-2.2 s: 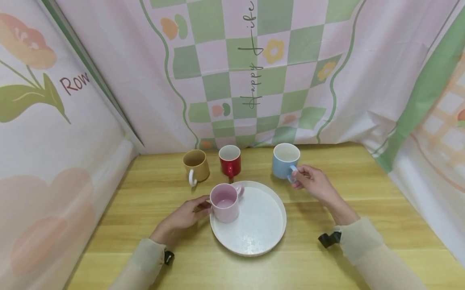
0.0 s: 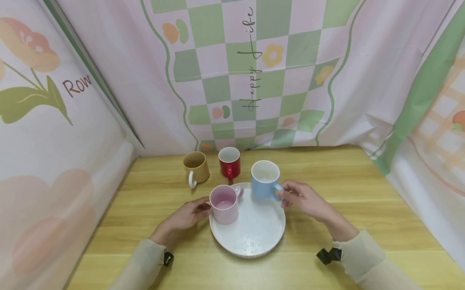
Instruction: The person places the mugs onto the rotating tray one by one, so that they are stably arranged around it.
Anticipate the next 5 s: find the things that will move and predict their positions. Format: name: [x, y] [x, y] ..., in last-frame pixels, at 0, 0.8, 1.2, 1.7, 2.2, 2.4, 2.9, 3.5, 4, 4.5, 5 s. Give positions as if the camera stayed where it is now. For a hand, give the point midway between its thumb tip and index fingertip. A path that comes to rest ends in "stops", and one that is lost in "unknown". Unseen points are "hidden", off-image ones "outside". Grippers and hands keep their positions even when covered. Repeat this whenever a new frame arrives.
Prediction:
light blue mug: [265, 180] [257, 189] [256, 192] [251, 191] stops
right hand: [289, 195] [283, 204] [281, 207] [276, 206] [273, 205] [273, 205] [272, 201] [274, 197] [275, 194] stops

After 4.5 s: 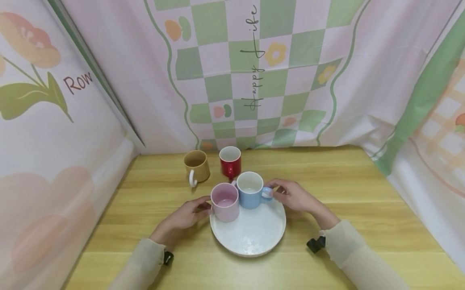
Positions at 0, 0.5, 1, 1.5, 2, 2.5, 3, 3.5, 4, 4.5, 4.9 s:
light blue mug: [250, 190] [250, 190] [250, 190] [250, 190] [250, 190] [251, 190] [254, 191] [256, 191] [258, 193] stops
pink mug: [225, 202] [225, 202] [225, 202] [225, 202] [225, 202] [226, 201] [227, 199] [229, 198] [229, 196] stops
left hand: [223, 204] [222, 204] [220, 200] [215, 195] [210, 191] [202, 187] [196, 183] [195, 181] [196, 181] [199, 178] [200, 177]
right hand: [277, 191] [278, 191] [283, 191] [285, 192] [284, 195] [285, 197] [287, 198] [288, 200] stops

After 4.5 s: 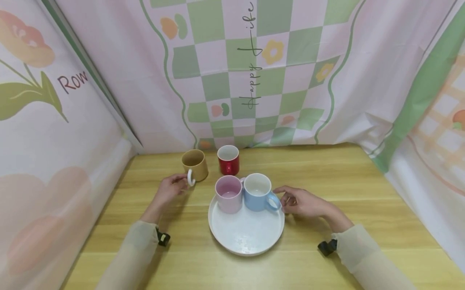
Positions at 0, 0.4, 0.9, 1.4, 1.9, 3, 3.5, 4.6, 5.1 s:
mustard mug with white handle: [195, 165] [195, 165] [195, 165] [195, 165] [195, 165] [193, 167] [189, 169] [188, 174] [191, 177]
left hand: [197, 178] [198, 176] [198, 174] [201, 173] [202, 172] [200, 174] [196, 178] [195, 186] [197, 191]

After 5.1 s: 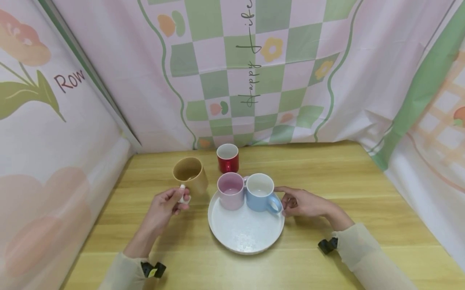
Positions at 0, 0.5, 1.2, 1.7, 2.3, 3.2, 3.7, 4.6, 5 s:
mustard mug with white handle: [190, 176] [193, 182] [199, 189] [208, 193] [225, 201] [249, 210] [256, 216] [264, 220] [264, 220]
left hand: [196, 191] [198, 199] [203, 208] [211, 214] [226, 222] [249, 230] [256, 235] [264, 238] [266, 240]

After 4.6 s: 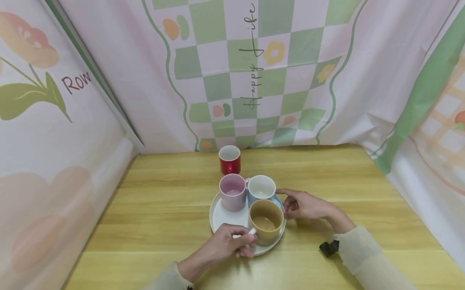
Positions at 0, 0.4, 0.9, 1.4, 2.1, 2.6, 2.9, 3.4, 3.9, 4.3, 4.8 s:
left hand: [266, 240] [267, 241] [265, 239] [263, 236] [266, 237] [256, 228] [248, 222] [236, 210] [225, 195] [221, 186] [220, 177]

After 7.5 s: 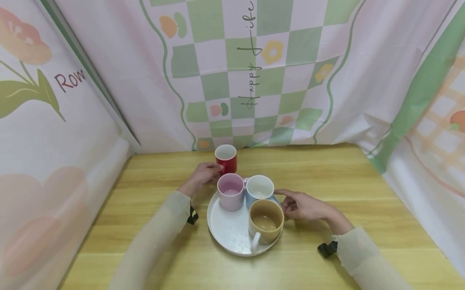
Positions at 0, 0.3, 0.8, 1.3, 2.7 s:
left hand: [233, 167] [233, 166] [234, 167] [232, 167] [222, 168]

